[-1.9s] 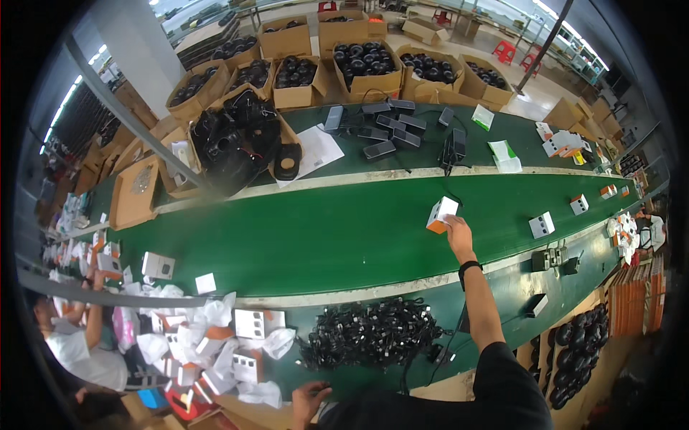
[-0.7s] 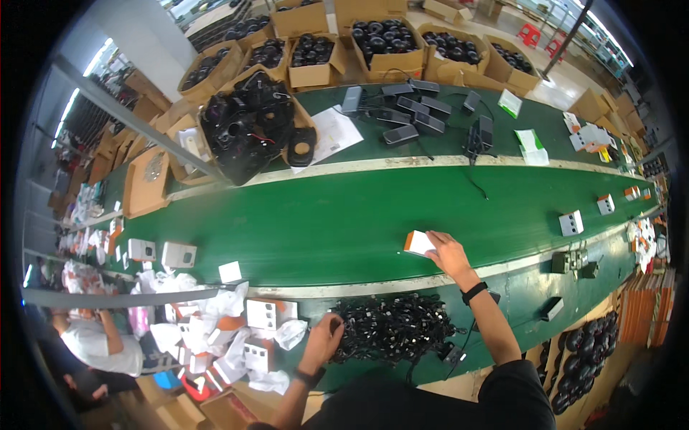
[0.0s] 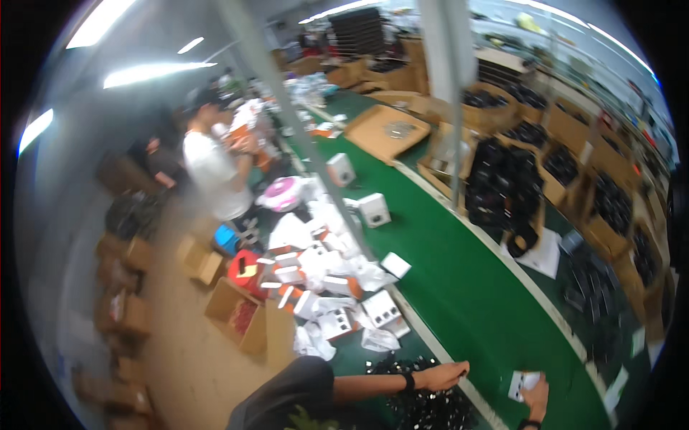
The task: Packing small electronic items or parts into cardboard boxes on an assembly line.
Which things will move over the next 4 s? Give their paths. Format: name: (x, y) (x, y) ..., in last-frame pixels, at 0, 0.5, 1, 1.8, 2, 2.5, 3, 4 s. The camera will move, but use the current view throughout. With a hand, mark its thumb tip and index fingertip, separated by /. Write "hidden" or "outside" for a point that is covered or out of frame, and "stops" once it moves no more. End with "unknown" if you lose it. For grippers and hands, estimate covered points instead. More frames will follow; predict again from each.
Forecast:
white and orange product box: (524, 386) (500, 373) (507, 385) (514, 390) (513, 392) (513, 396) (514, 395) (569, 410)
left hand: (462, 380)/(467, 374) (475, 381)/(492, 367) (492, 388)/(500, 379) (496, 391)/(505, 385) (493, 394)/(505, 389) (490, 398)/(504, 395) (488, 399)/(506, 397) (383, 351)/(389, 343)
right hand: (523, 393)/(543, 374) (494, 389)/(513, 365) (492, 402)/(498, 400) (491, 402)/(499, 399) (490, 406)/(498, 403) (499, 412)/(511, 404) (494, 406)/(519, 399) (519, 383)/(535, 379)

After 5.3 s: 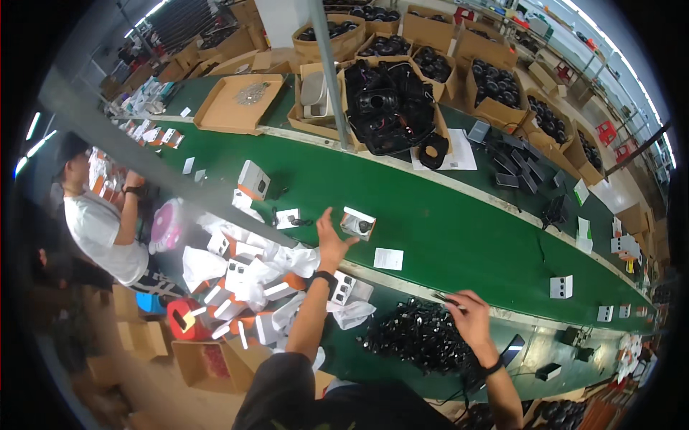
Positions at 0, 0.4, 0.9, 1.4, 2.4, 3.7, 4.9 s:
white and orange product box: (357, 224) (387, 239) (387, 239) (395, 244) (408, 255) (521, 260) (521, 260)
white paper leaflet: (388, 259) (388, 259) (388, 259) (388, 259) (388, 259) (437, 279) (420, 267)
white paper leaflet: (287, 218) (287, 218) (287, 218) (287, 218) (287, 218) (330, 235) (419, 261)
coiled black cable: (448, 300) (380, 239) (384, 233) hidden hidden hidden hidden
left hand: (357, 237)/(332, 209) (384, 245)/(368, 230) (379, 245)/(366, 237) (392, 249)/(382, 238) (401, 260)/(409, 240) (332, 242)/(330, 242) (390, 256)/(384, 244)
right hand: (449, 306)/(452, 299) (390, 247)/(389, 242) (398, 246)/(396, 236) (400, 259)/(402, 248) (418, 265)/(420, 248) (438, 291)/(446, 287) (417, 263)/(418, 260)

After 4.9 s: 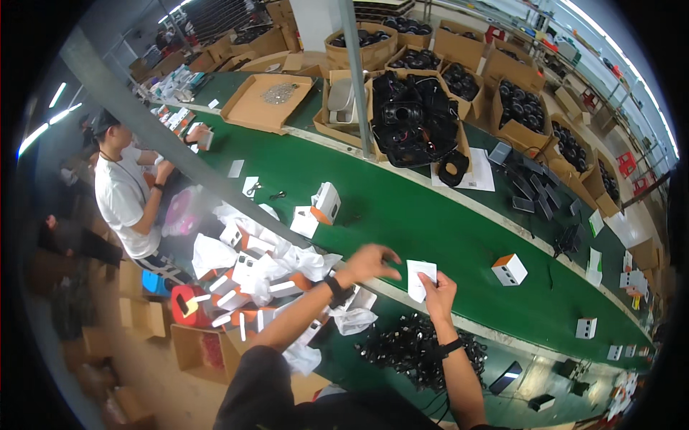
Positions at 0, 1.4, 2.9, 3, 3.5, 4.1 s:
white paper leaflet: (421, 279) (443, 313) hidden hidden hidden hidden
white paper leaflet: (422, 274) (444, 295) hidden hidden hidden hidden
white paper leaflet: (305, 221) (341, 220) hidden hidden hidden hidden
left hand: (394, 267)/(390, 255) (332, 222)/(327, 224) (278, 366)/(276, 373) (281, 359)/(281, 369) (287, 378)/(291, 377) (445, 381)/(446, 361)
right hand: (421, 276)/(422, 274) (450, 318)/(452, 312) (427, 361)/(428, 349) (446, 359)/(448, 347) (443, 396)/(440, 387) (441, 375)/(445, 360)

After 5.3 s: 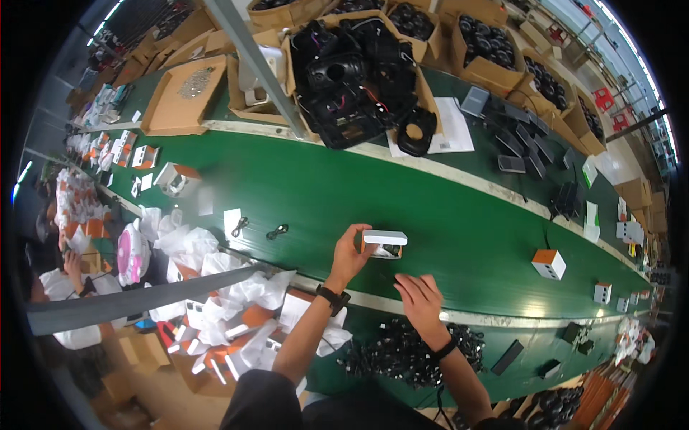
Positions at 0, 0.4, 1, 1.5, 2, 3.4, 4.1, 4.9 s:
white and orange product box: (383, 244) (396, 252) (402, 263) (404, 263) (447, 249) (535, 267) stops
white paper leaflet: (233, 224) (233, 224) (233, 224) (233, 224) (233, 224) (233, 224) (258, 266) (329, 359)
white paper leaflet: (206, 200) (206, 200) (206, 200) (206, 200) (206, 200) (256, 211) (299, 226) (326, 284)
coiled black cable: (399, 284) (395, 255) hidden hidden hidden hidden hidden hidden
left hand: (379, 246)/(372, 229) (388, 266)/(382, 250) (394, 278)/(406, 258) (396, 278)/(413, 263) (291, 228)/(281, 212) (297, 245)/(267, 208) (315, 241)/(286, 238) (330, 320)/(302, 295)
right hand: (400, 284)/(401, 275) (403, 262)/(402, 250) (406, 282)/(410, 274) (415, 281)/(416, 271) (451, 265)/(464, 246) (421, 359)/(423, 341) (425, 357)/(424, 346) (442, 348)/(442, 341)

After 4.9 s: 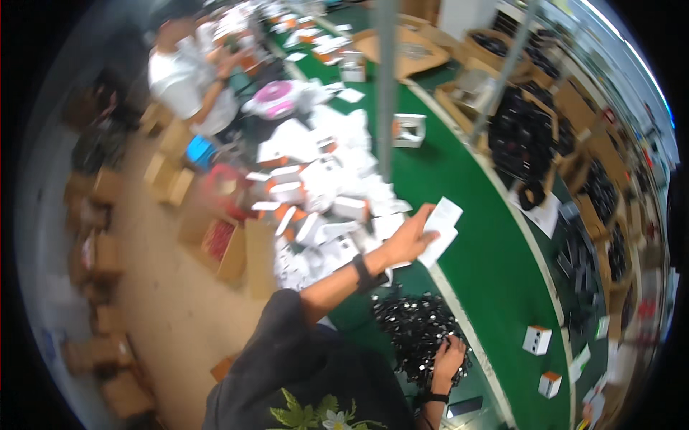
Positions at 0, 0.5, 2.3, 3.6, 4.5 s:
white and orange product box: (407, 130) (407, 130) (451, 251) (470, 274) (471, 279)
white paper leaflet: (436, 246) (262, 298) hidden hidden hidden
white paper leaflet: (444, 215) (252, 292) hidden hidden hidden
coiled black cable: (447, 341) (442, 341) (451, 269) hidden hidden
left hand: (434, 235)/(429, 207) (264, 289)/(251, 282) (443, 259)/(450, 239) (453, 283)/(473, 272) (459, 270)/(475, 261)
right hand: (447, 342)/(450, 336) (442, 340)/(446, 334) (455, 282)/(460, 277) (459, 286)/(467, 281) (463, 292)/(480, 277)

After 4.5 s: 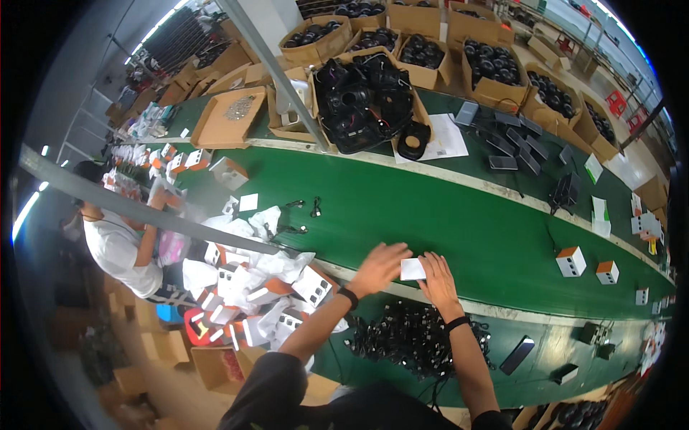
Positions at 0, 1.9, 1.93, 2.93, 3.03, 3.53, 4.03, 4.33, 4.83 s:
white and orange product box: (412, 269) (525, 264) stops
white and orange product box: (228, 173) (228, 173) (228, 173) (228, 173) (228, 173) (228, 173) (228, 173) (296, 186) (391, 248)
white plastic bag: (265, 221) (265, 221) (265, 221) (278, 266) (238, 283) (187, 275) hidden hidden hidden
coiled black cable: (317, 206) (358, 234) (361, 237) (342, 221) (342, 221) (342, 221) (383, 227) (371, 251) (378, 231)
left hand: (398, 268)/(406, 249) (365, 243)/(364, 235) (369, 249)/(368, 241) (274, 283)/(272, 270) (235, 299)/(230, 289) (234, 289)/(220, 268) (276, 177)/(233, 191) (306, 183)/(270, 179) (393, 253)/(368, 228)
right hand: (422, 279)/(426, 256) (451, 339)/(458, 325) (450, 338)/(456, 324) (453, 344)/(458, 333) (449, 343)/(452, 334) (426, 245)/(424, 233) (394, 244)/(390, 232) (398, 268)/(401, 260) (398, 253)/(396, 243)

